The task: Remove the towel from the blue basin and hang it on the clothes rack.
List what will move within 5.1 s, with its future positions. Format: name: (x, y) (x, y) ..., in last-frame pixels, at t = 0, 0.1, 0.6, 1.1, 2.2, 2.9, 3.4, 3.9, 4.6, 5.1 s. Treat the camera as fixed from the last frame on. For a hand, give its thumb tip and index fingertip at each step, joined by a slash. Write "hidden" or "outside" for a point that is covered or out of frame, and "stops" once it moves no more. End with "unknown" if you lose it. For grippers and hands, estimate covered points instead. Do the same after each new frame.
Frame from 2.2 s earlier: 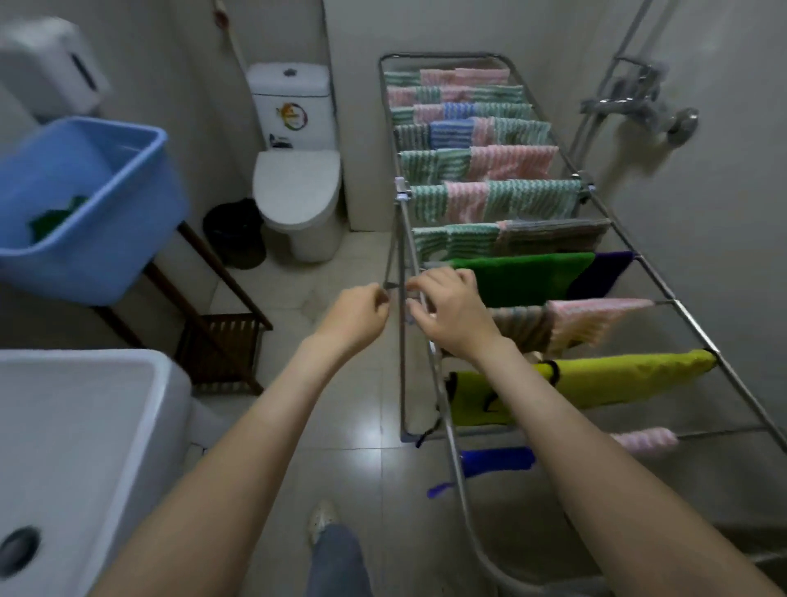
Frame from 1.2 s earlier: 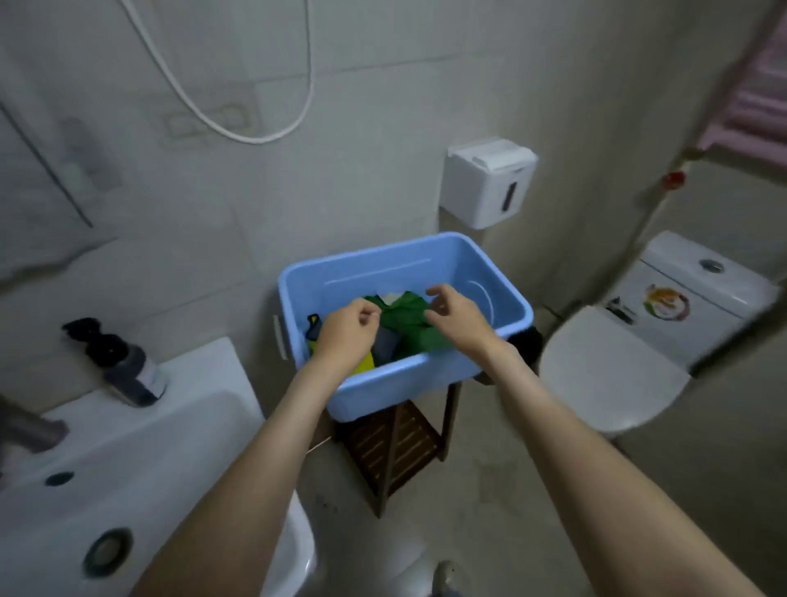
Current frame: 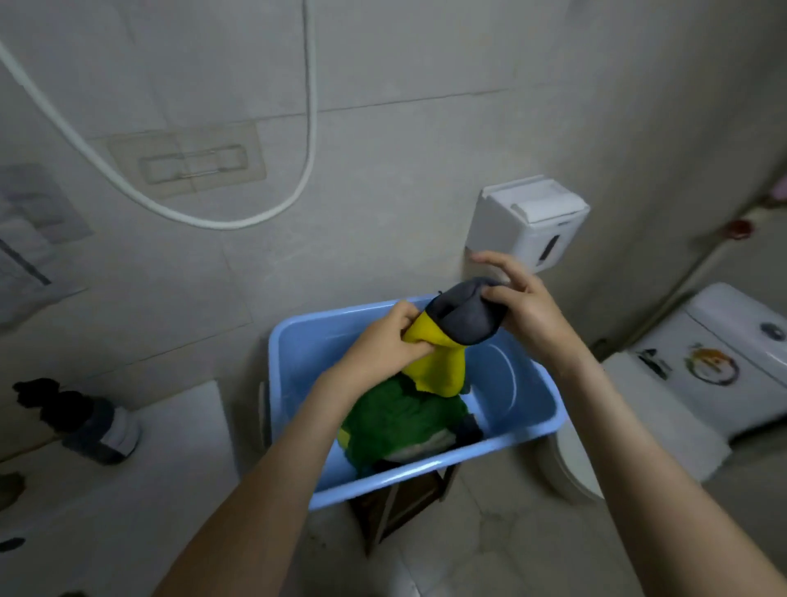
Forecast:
yellow cloth with gray back: (445, 336) (472, 348) outside hidden hidden hidden hidden hidden hidden hidden
left hand: (430, 348)/(423, 329) (468, 348)/(468, 328) outside unknown
right hand: (480, 293)/(467, 265) (525, 299)/(512, 283) outside unknown

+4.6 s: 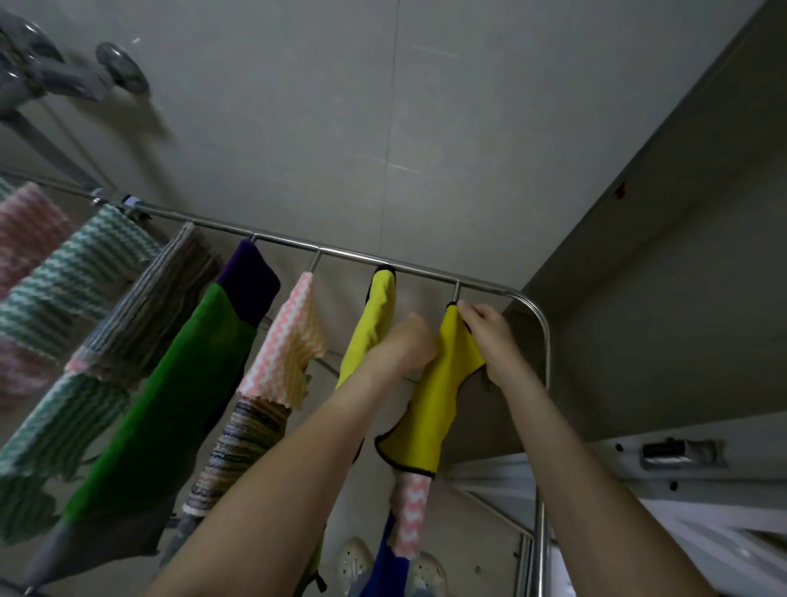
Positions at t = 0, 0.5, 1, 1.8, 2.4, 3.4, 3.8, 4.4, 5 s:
yellow cloth with gray back: (437, 388) (427, 448) stops
left hand: (423, 330)/(410, 320) (402, 325)/(397, 306) outside unknown
right hand: (458, 302)/(455, 312) (414, 312)/(423, 296) outside unknown

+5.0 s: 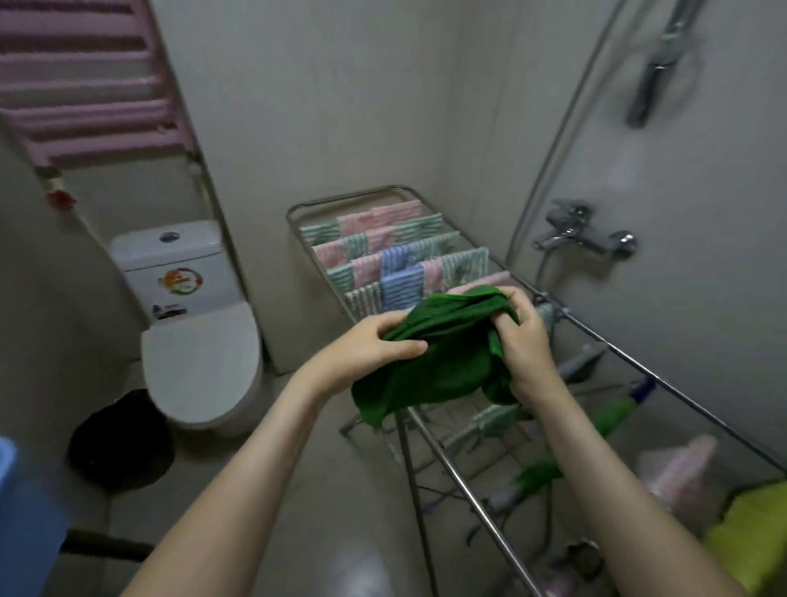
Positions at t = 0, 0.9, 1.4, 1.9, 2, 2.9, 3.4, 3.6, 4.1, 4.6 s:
green towel: (440, 351) outside outside outside outside outside outside outside outside outside
left hand: (429, 343)/(437, 326) outside outside outside outside outside outside outside outside outside
right hand: (481, 308)/(478, 298) outside outside outside outside outside outside outside outside outside

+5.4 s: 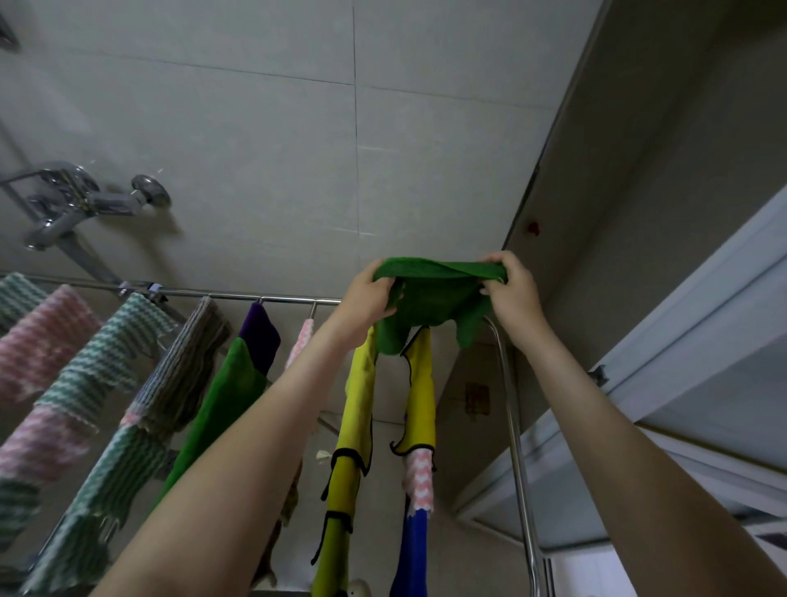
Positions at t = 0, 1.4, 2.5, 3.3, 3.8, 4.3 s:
yellow cloth with gray back: (419, 394) (419, 394) (419, 394) (419, 394) (419, 394) (418, 438)
green towel: (437, 293) (414, 346) (420, 359) (422, 367) stops
left hand: (389, 277)/(404, 263) (390, 381)/(403, 375) (408, 407)/(408, 398) (414, 431)/(409, 425) (416, 458)/(412, 456) (417, 457)/(407, 456)
right hand: (487, 280)/(478, 266) (457, 387)/(449, 391) (447, 410)/(439, 407) (439, 442)/(444, 435) (429, 433)/(436, 436) (423, 443)/(434, 440)

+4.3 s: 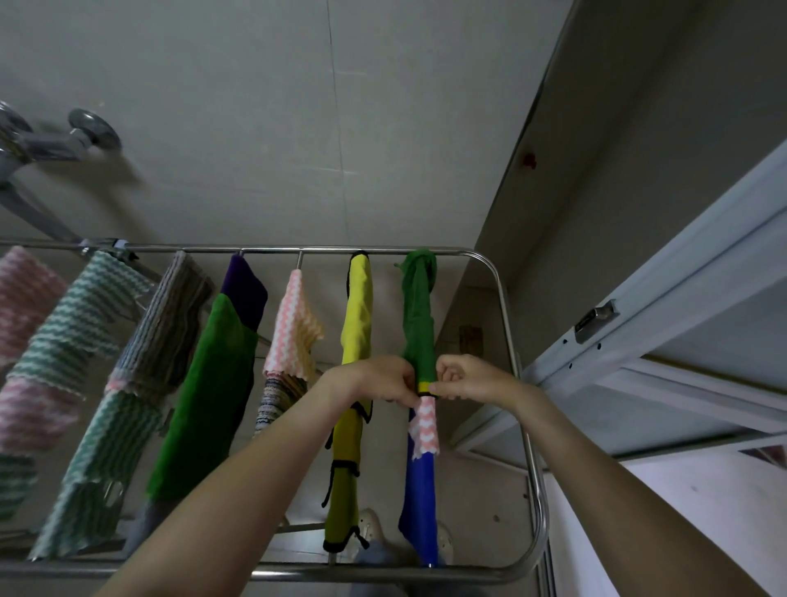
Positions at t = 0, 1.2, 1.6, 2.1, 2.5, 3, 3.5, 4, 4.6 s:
yellow cloth with gray back: (424, 388) (429, 389) (428, 388) (428, 389) (429, 379) (431, 408) (425, 404) stops
left hand: (420, 403)/(410, 403) (413, 383)/(408, 383) (411, 380)/(407, 378) (412, 378)/(407, 376) (415, 379)/(409, 374) (411, 405)/(406, 405) (411, 394)/(403, 389) (411, 399)/(409, 394) (380, 357)/(384, 352)
right hand: (425, 390)/(436, 386) (434, 397)/(439, 398) (431, 396)/(439, 397) (420, 394)/(435, 388) (436, 381)/(441, 383) (447, 413)/(448, 409) (429, 405)/(437, 402) (455, 395)/(442, 378) (401, 341)/(397, 332)

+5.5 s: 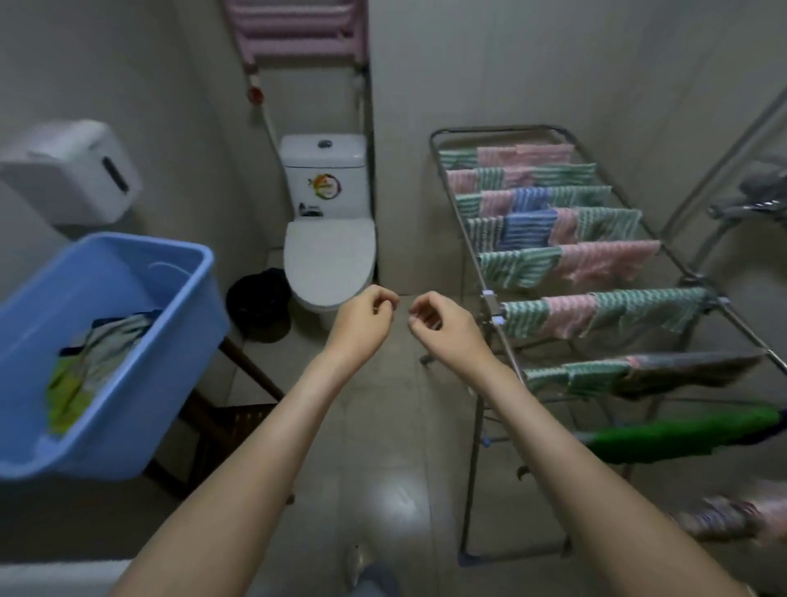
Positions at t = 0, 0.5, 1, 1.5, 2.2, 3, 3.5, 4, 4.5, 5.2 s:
yellow, white and gray towel: (98, 363) (98, 363) (116, 366) (115, 368) (38, 304) (36, 180) (254, 120) (478, 165) (658, 199) (756, 395)
left hand: (384, 305)/(399, 303) (139, 287)/(153, 281) (17, 354)/(25, 347) (29, 359)/(31, 367) outside (18, 172)/(38, 165) (244, 107)/(259, 94) (469, 139)/(488, 108) (643, 173)/(698, 118) (747, 329)/outside
right hand: (412, 322)/(411, 317) (156, 260)/(168, 272) (85, 324)/(80, 321) (59, 342)/(60, 344) (43, 289)/(48, 282) (73, 200)/(51, 168) (279, 143)/(269, 129) (481, 174)/(481, 159) (660, 211)/(687, 186) outside

